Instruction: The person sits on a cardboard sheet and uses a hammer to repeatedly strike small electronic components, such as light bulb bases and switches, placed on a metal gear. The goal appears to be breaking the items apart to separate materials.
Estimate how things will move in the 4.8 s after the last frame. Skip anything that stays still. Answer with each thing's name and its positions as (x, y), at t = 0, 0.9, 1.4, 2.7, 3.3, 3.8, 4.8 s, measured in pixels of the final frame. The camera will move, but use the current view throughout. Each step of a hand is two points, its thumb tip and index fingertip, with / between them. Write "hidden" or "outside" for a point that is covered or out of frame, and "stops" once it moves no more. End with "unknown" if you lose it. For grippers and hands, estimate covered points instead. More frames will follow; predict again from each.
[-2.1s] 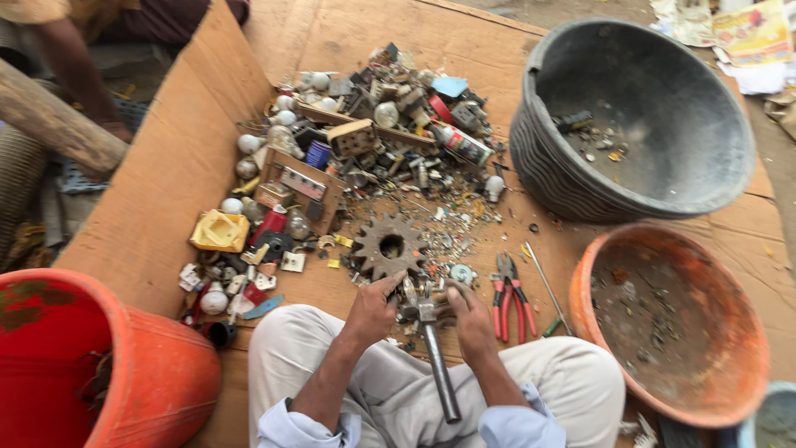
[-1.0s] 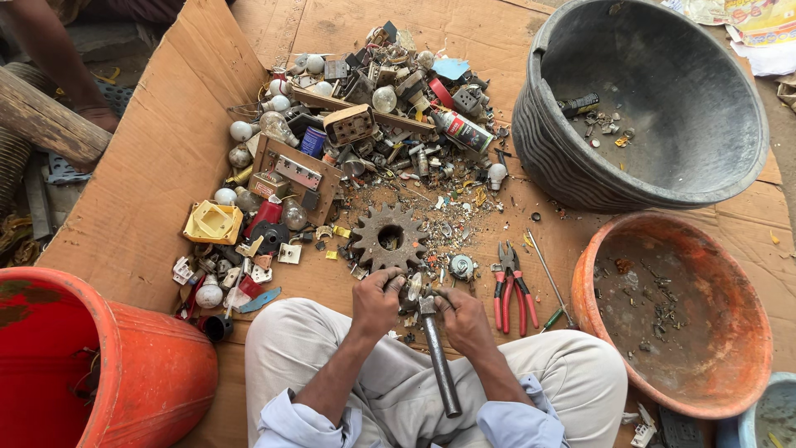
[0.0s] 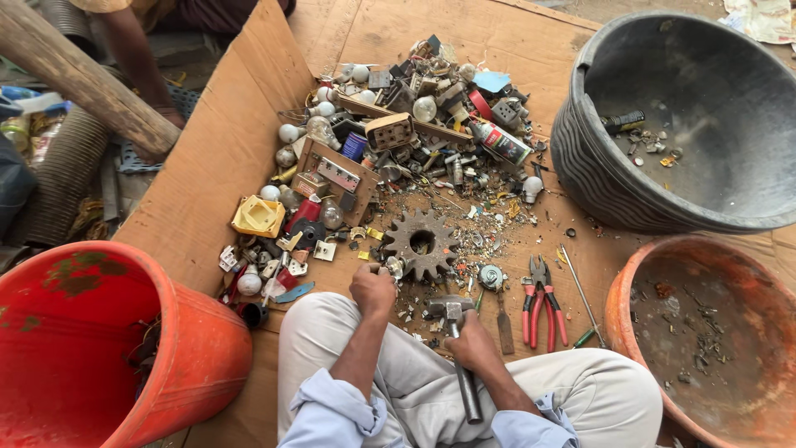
steel hammer: (460, 346) (431, 275) (437, 274) (451, 267) (473, 344) (464, 349) (450, 356)
small metal socket piece: (392, 268) (397, 270) (399, 271) (393, 273) (341, 253) (334, 252) (403, 263)
left hand: (385, 269)/(382, 269) (391, 275)/(388, 279) (393, 278)/(390, 279) (392, 275)/(387, 278) (350, 249)/(344, 255) (340, 246)/(328, 238) (415, 262)/(404, 256)
right hand: (448, 340)/(463, 324) (430, 297)/(443, 265) (432, 295)/(446, 266) (441, 291)/(453, 270) (461, 337)/(461, 340) (450, 336)/(453, 336) (503, 283)/(515, 271)

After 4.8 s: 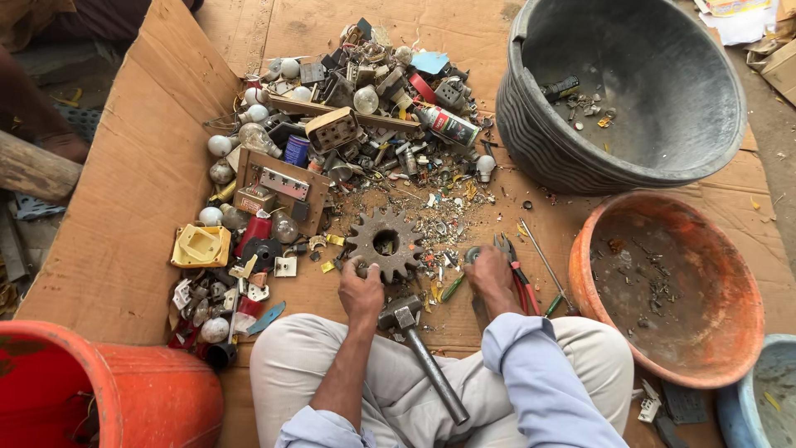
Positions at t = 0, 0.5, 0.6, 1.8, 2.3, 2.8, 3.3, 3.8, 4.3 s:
small metal socket piece: (362, 268) (369, 266) (370, 266) (373, 269) (398, 288) (385, 288) (396, 294) (353, 283) (352, 276)
small green-handled screwdriver: (453, 286) (453, 286) (453, 286) (453, 286) (444, 295) (448, 289) (437, 322) (461, 306) (412, 272)
left hand: (374, 265)/(362, 260) (380, 262)/(368, 256) (382, 262)/(369, 256) (383, 263)/(377, 259) (392, 278)/(403, 275) (391, 291)/(393, 276) (401, 294)/(405, 281) (359, 285)/(352, 268) (360, 276)/(358, 267)
right hand: (464, 267)/(474, 253) (451, 275)/(468, 271) (456, 278)/(470, 274) (445, 235)/(443, 232) (432, 300)/(434, 291) (448, 302)/(441, 290) (431, 322)/(433, 307) (450, 304)/(453, 287) (412, 266)/(407, 241)

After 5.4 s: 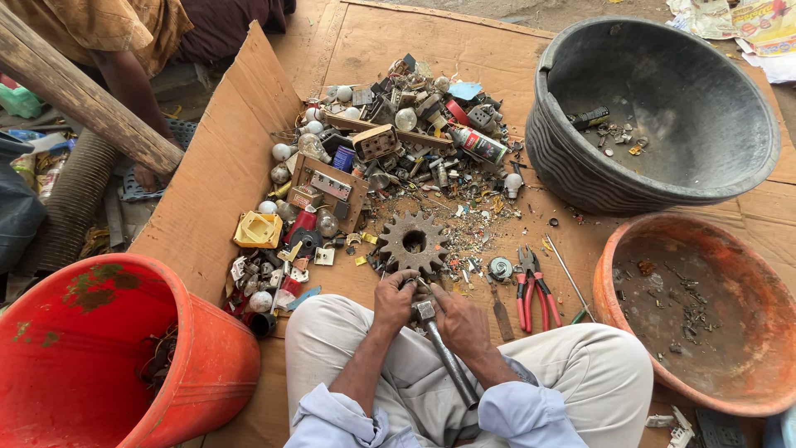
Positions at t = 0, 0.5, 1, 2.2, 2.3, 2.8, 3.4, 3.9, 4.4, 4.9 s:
small metal socket piece: (409, 283) (410, 284) (406, 281) (406, 283) (406, 284) (413, 286) (414, 287) (417, 283) (423, 294) (421, 296)
left hand: (415, 281)/(420, 274) (412, 280)/(415, 266) (412, 281)/(406, 259) (410, 279)/(414, 271) (411, 280)/(415, 272) (417, 281)/(422, 273) (411, 284)/(414, 270) (414, 283)/(419, 274) (421, 284)/(433, 288) (418, 290)/(430, 292)

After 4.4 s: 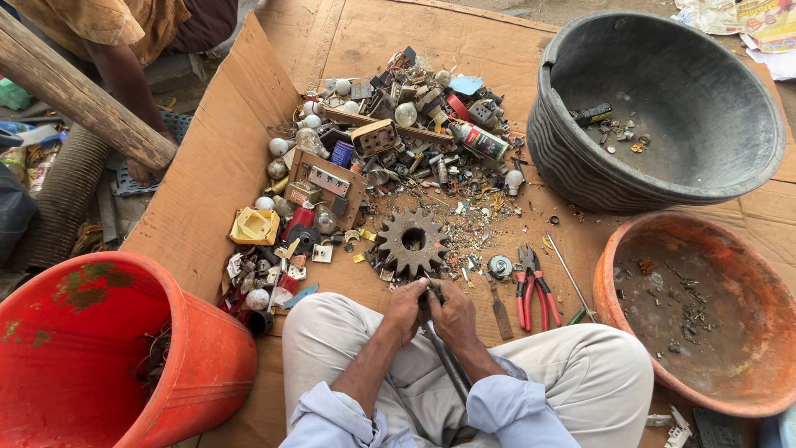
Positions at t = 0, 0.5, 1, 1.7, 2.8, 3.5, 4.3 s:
small metal socket piece: (423, 290) (421, 291) (426, 281) (426, 291) (643, 142) stops
small green-handled screwdriver: (435, 291) (429, 294) (437, 284) (454, 280) (470, 271) (467, 283) (467, 283)
white cylindrical component with metal end: hidden hidden hidden hidden hidden (436, 168) (387, 251)
left hand: (422, 281)/(434, 285) (419, 287)/(431, 288) (423, 279)/(422, 266) (419, 275)/(418, 270) (294, 223)/(282, 233) (443, 178)/(435, 175) (379, 256)/(375, 250)
right hand: (430, 291)/(430, 282) (425, 295)/(423, 284) (429, 291)/(429, 280) (438, 285)/(436, 278) (463, 261)/(468, 256) (449, 307)/(449, 309) (423, 343)/(441, 341)

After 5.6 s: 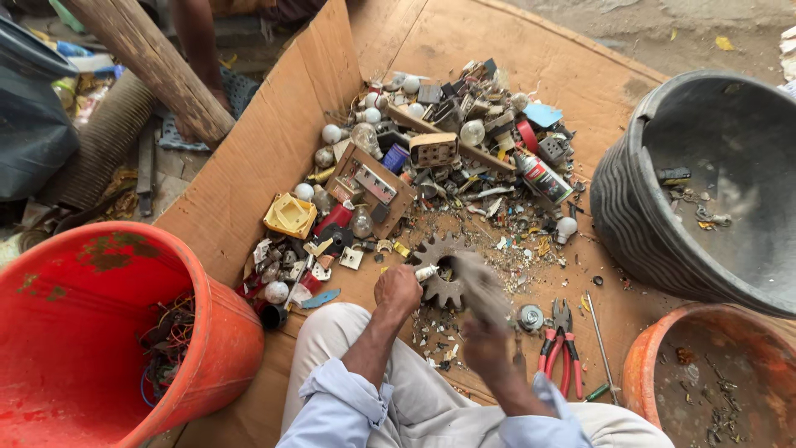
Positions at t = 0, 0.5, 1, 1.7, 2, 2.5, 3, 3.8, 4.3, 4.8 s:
steel hammer: (483, 305) (540, 329) (533, 300) (506, 313) (488, 343) (479, 353) stops
white cylindrical component with metal end: (424, 273) (426, 273) (425, 271) (426, 270) (423, 268) (438, 271) (438, 271) (438, 271) (438, 271) (440, 261)
left hand: (409, 283)/(409, 284) (410, 282)/(412, 284) (414, 281)/(412, 281) (415, 274)/(415, 269) (401, 252)/(391, 232) (384, 255)/(379, 259) (395, 257)/(394, 248) (395, 273)/(398, 275) (406, 250)/(413, 257) (449, 260)/(439, 247)
right hand: (471, 312)/(464, 294) (510, 332)/(504, 311) (514, 319)/(503, 308) (502, 316)/(492, 327) (493, 334)/(480, 347) (485, 332)/(477, 347) (483, 331)/(477, 347) stops

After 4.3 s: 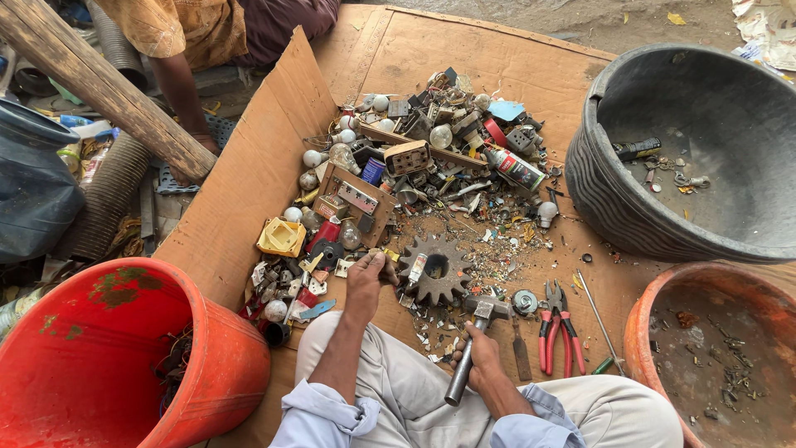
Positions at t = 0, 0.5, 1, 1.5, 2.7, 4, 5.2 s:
steel hammer: (471, 342) (471, 340) (470, 340) (471, 340) (469, 280) (474, 305) (482, 309)
white cylindrical component with metal end: (417, 269) (418, 261) (416, 258) (413, 264) (410, 276) (416, 302) (413, 271)
left hand: (382, 255)/(390, 261) (428, 259)/(416, 248) (409, 248)/(403, 247) (404, 262)/(397, 255) (403, 276)/(395, 275) (405, 261)/(385, 248) (408, 288)/(402, 272)
right hand: (469, 322)/(467, 335) (466, 323)/(463, 336) (464, 323)/(461, 336) (466, 323)/(463, 335) (455, 299)/(466, 288) (467, 300)/(463, 313) (481, 296)/(474, 310)

